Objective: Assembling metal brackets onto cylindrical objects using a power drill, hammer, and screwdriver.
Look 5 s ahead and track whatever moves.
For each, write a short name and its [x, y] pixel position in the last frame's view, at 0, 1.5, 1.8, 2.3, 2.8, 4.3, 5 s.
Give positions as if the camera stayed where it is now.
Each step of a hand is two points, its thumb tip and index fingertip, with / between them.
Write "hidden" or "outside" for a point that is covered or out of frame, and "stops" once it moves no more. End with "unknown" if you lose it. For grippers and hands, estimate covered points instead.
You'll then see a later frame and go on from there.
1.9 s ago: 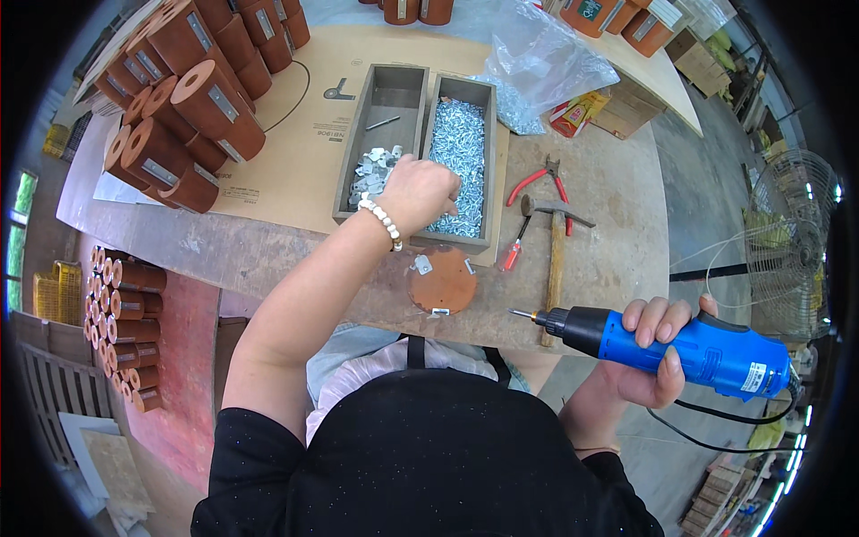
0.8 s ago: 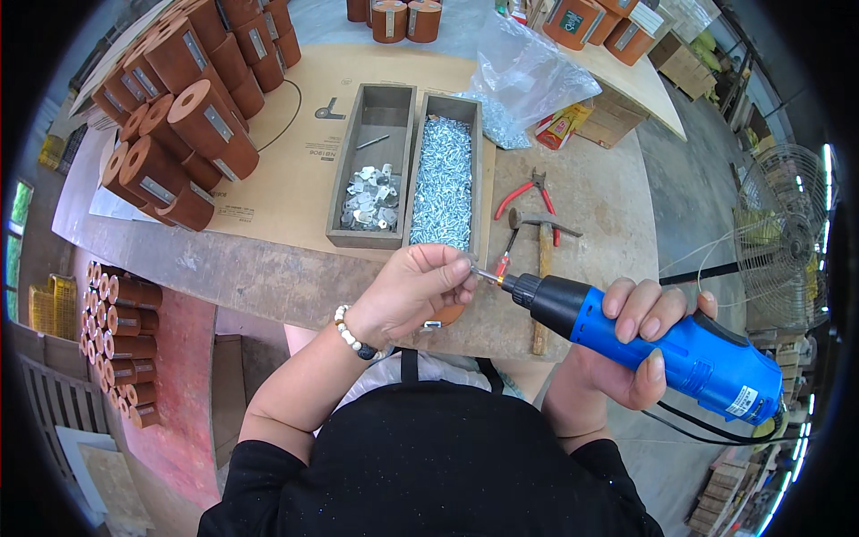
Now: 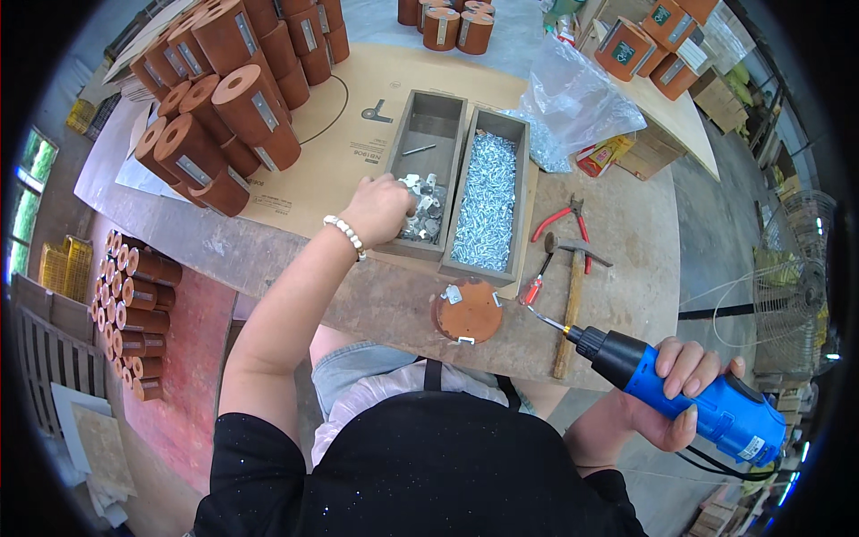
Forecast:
blue electric screwdriver: [678, 391] [676, 402] [661, 402] [641, 391] [645, 392] [641, 379] [638, 384]
small metal bracket: hidden hidden [466, 336] [465, 334] [467, 333] [436, 313] [466, 337]
small silver screw: [532, 310] [536, 321] [511, 331] [482, 338] [488, 337] [485, 326] [483, 328]
left hand: [406, 216]/[412, 209] [465, 355]/[476, 333] [456, 352]/[471, 326] [451, 347]/[465, 327] [440, 330]/[451, 305] [430, 325]/[428, 304] [458, 348]/[462, 331]
right hand: [688, 417]/[746, 352] [683, 426]/[745, 363] [661, 431]/[727, 357] [622, 413]/[692, 329] [627, 413]/[694, 331] [625, 393]/[691, 315] [615, 399]/[685, 320]

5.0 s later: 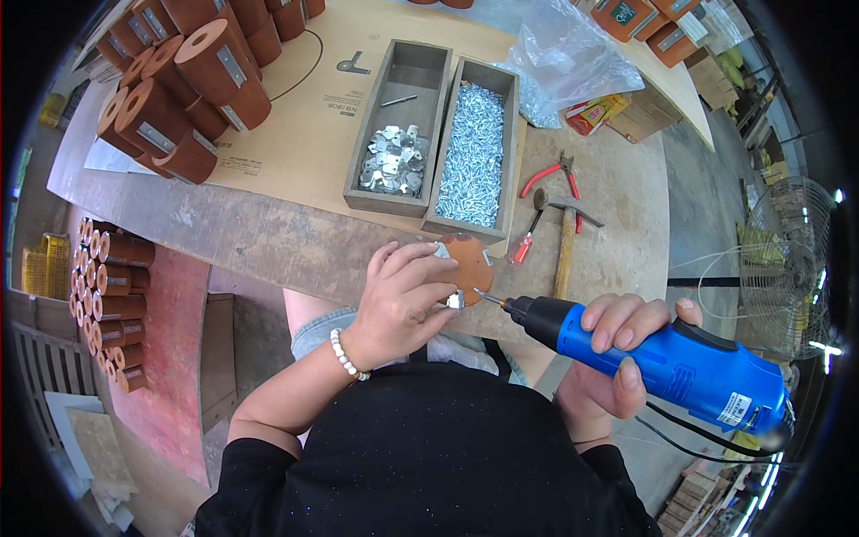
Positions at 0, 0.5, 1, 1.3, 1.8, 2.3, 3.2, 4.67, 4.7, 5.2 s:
blue electric screwdriver: [651, 356] [637, 355] [634, 342] [631, 338] [620, 356] [610, 366] [597, 358] [584, 319] [583, 318] [622, 314]
small silver screw: [479, 291] [464, 296] [457, 294] [453, 292] [446, 281] [437, 288] [427, 285] hidden hidden hidden
right hand: [630, 373]/[698, 288] [594, 367]/[676, 280] [570, 346]/[653, 256] [553, 342]/[635, 251] [531, 350]/[634, 260] [527, 364]/[628, 274] [515, 357]/[603, 273] [510, 336]/[577, 239] [510, 336]/[575, 237] [571, 324]/[647, 225]

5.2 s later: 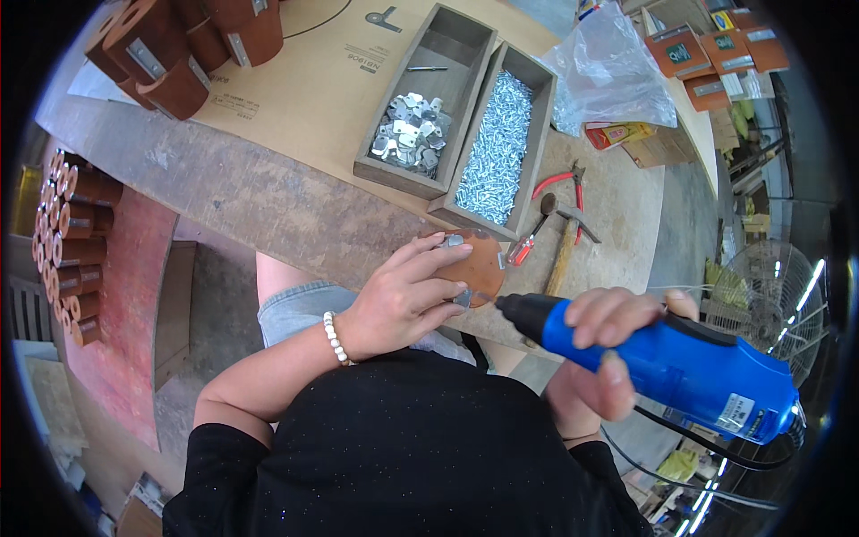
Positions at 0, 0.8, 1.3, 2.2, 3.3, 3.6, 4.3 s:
blue electric screwdriver: [655, 360] [636, 325] [656, 346] [663, 359] [669, 361] [682, 387] [680, 397]
brown cylinder: [475, 268] [484, 276] [454, 275] [467, 293] stops
small metal bracket: [463, 297] [471, 301] [422, 283] [441, 269] stops
small silver screw: hidden hidden hidden hidden [517, 169] [523, 274] [521, 295]
left hand: [449, 309]/[457, 288] [451, 312]/[457, 232] [423, 308]/[431, 204] [486, 174]/[495, 165] [511, 184]/[513, 170] [509, 275]/[528, 246] [509, 294]/[538, 279]
right hand: [610, 363]/[688, 282] [635, 311]/[640, 297] [651, 339]/[667, 307] [652, 359]/[674, 317] [671, 362]/[696, 314] [694, 408]/[740, 351] [686, 421]/[739, 354]

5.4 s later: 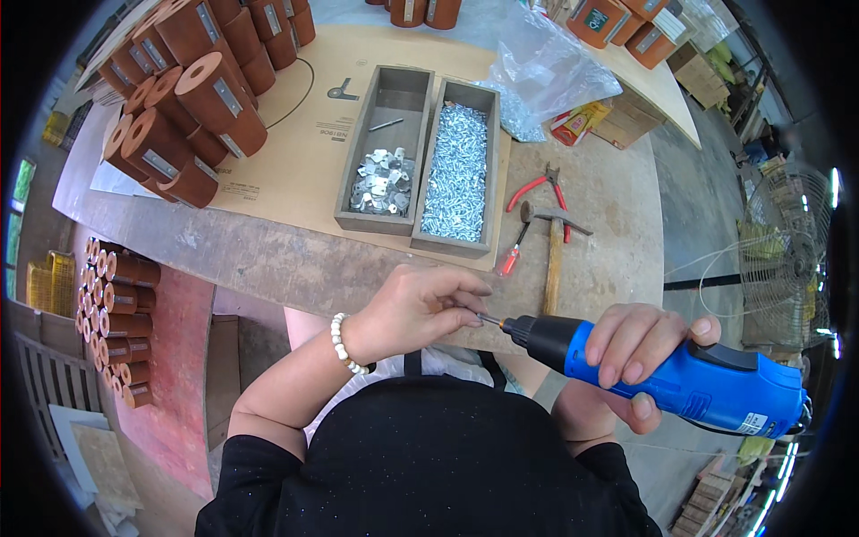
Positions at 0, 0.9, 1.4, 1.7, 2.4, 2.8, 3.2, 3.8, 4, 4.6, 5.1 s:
blue electric screwdriver: [658, 372] [665, 351] [665, 357] [665, 361] [637, 382] [616, 384] [605, 381] [582, 387] [572, 386] [558, 385] [568, 360]
small metal bracket: hidden hidden [405, 211] [416, 246] [441, 329] [442, 325] [443, 326] stops
small silver screw: [481, 315] [493, 295] [494, 306] [495, 312] [454, 337] [438, 336] [435, 334] [421, 332] hidden hidden hidden
left hand: [470, 313]/[480, 291] [390, 199]/[394, 188] [411, 219]/[408, 214] [433, 341]/[440, 332] [438, 340]/[435, 320] stops
right hand: [629, 410]/[720, 319] [668, 373]/[728, 295] unknown

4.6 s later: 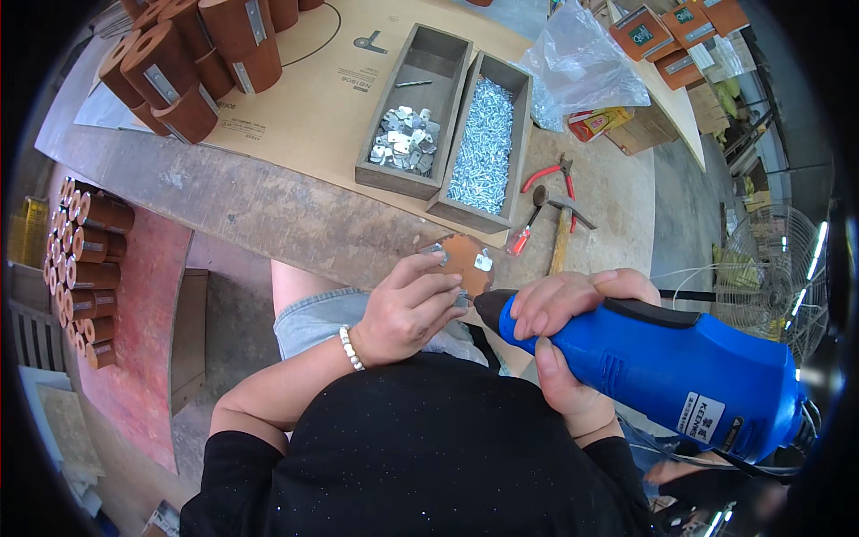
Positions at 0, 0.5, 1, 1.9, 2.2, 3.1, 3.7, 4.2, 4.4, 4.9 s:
blue electric screwdriver: [642, 356] [641, 333] [630, 328] [659, 273] [616, 266] [611, 248] stops
red-handled screwdriver: [525, 234] [525, 234] [525, 234] [525, 234] [525, 234] [560, 266] [569, 304] [541, 306] [540, 301] [523, 295]
right hand: [525, 354]/[604, 277] [530, 335]/[598, 257] [521, 335]/[580, 256] [655, 263]/[663, 249] [604, 259]/[613, 259] [539, 265]/[556, 250] [639, 314]/[596, 301] [592, 309]/[554, 313] [547, 306]/[532, 309] [541, 308]/[538, 282]

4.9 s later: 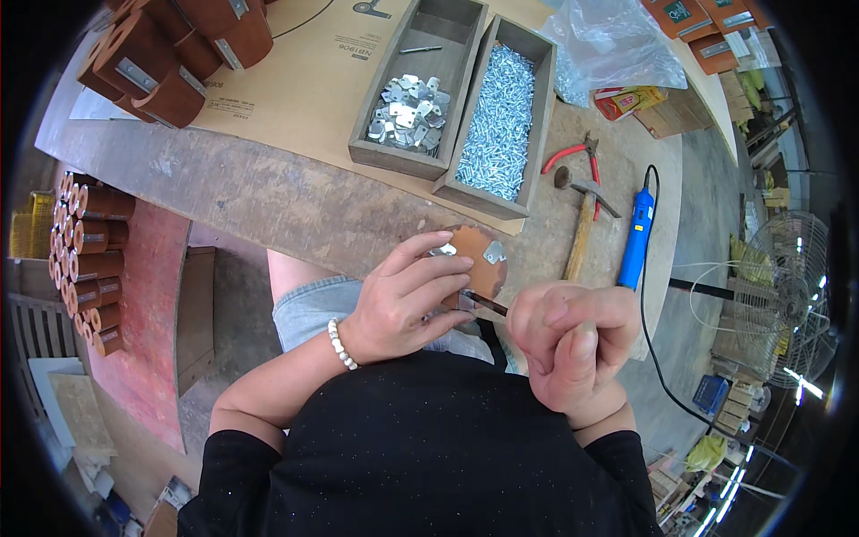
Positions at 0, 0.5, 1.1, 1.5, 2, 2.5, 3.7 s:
red-handled screwdriver: [537, 326] [553, 307] [516, 303] [509, 302] [486, 291] [499, 290] [495, 305]
brown cylinder: [472, 264] [473, 262] [454, 264] [470, 261] [472, 263] [456, 264] [456, 264]
left hand: [458, 314]/[462, 279] [457, 308]/[459, 278] [369, 288]/[343, 236] [456, 328]/[452, 277] [464, 327]/[471, 274] [282, 413]/[287, 419] [281, 304]/[273, 278]
right hand: [558, 339]/[558, 307] [549, 339]/[545, 320] [609, 314]/[591, 297] [579, 344]/[586, 317] [593, 363]/[554, 350] [626, 352]/[580, 339] [549, 303]/[580, 285]

